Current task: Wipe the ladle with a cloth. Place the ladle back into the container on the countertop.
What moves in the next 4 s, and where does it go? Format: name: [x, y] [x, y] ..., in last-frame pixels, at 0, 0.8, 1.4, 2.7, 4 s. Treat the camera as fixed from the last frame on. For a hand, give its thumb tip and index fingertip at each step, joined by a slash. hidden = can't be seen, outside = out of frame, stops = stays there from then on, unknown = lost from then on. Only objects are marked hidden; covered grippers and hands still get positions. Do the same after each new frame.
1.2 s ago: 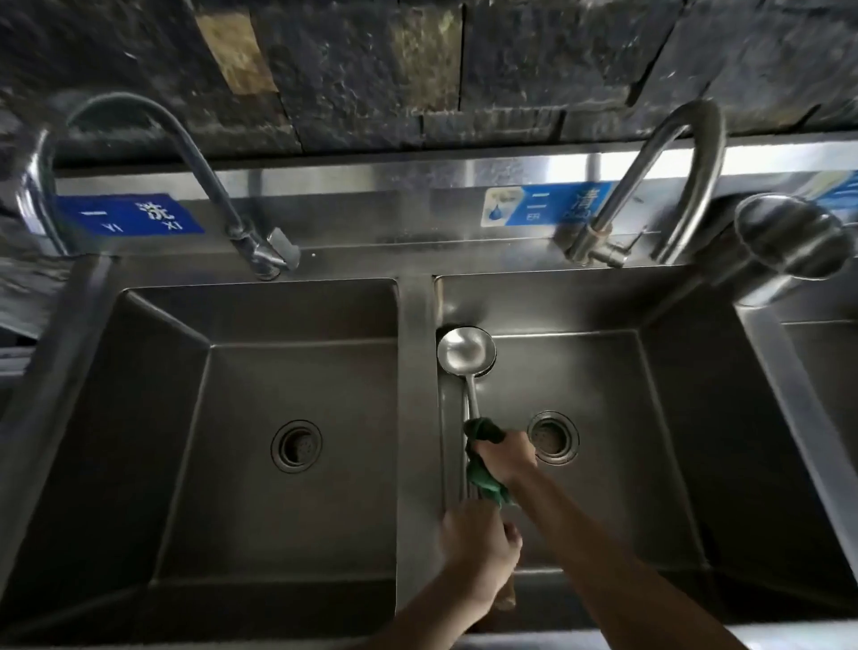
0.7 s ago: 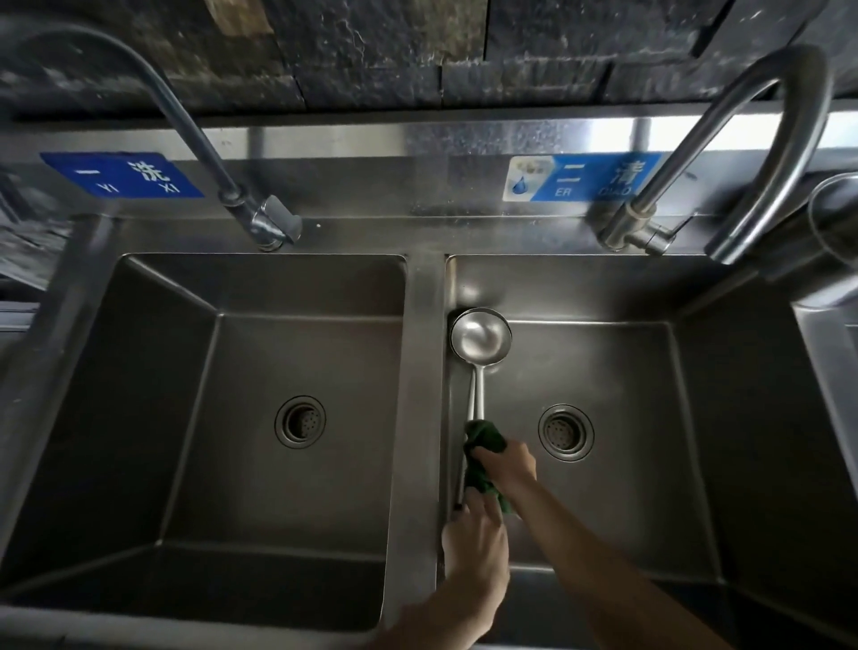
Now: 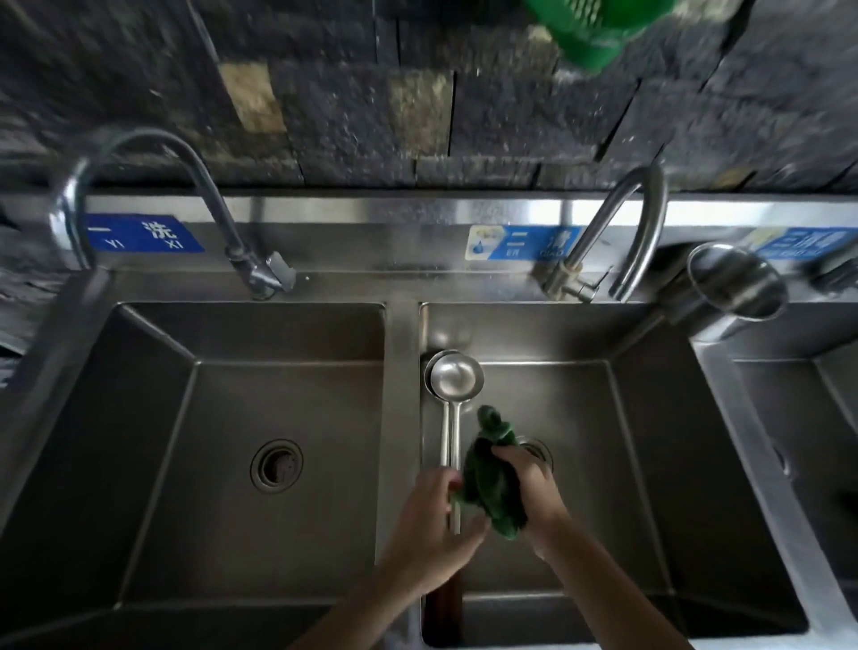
green cloth: [492, 476] [249, 448] outside [384, 365] [399, 443]
left hand: [491, 517]/[473, 486] [217, 359]/[230, 318] unknown
right hand: [489, 449]/[482, 455] [358, 424]/[332, 387] outside/[224, 224] [439, 366]/[435, 359] [468, 445]/[467, 456]

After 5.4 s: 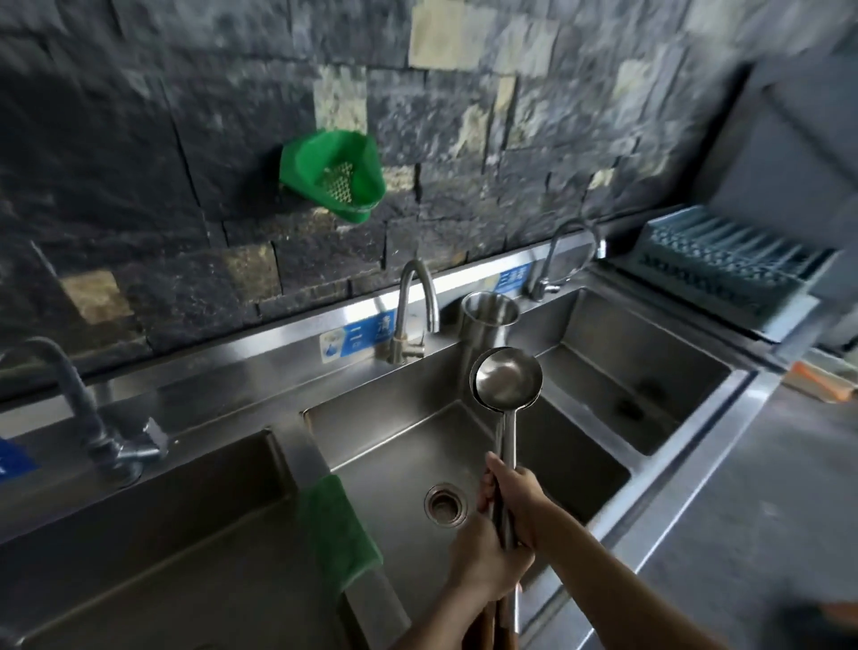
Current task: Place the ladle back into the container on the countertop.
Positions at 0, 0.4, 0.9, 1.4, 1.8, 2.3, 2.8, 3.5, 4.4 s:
pair of steel ladles with wooden handles: [507, 453] [631, 468] outside hidden hidden hidden hidden hidden hidden
left hand: [534, 540]/[514, 514] [651, 615]/[620, 534] outside unknown
right hand: [487, 460]/[492, 483] [587, 458]/[588, 480] outside unknown

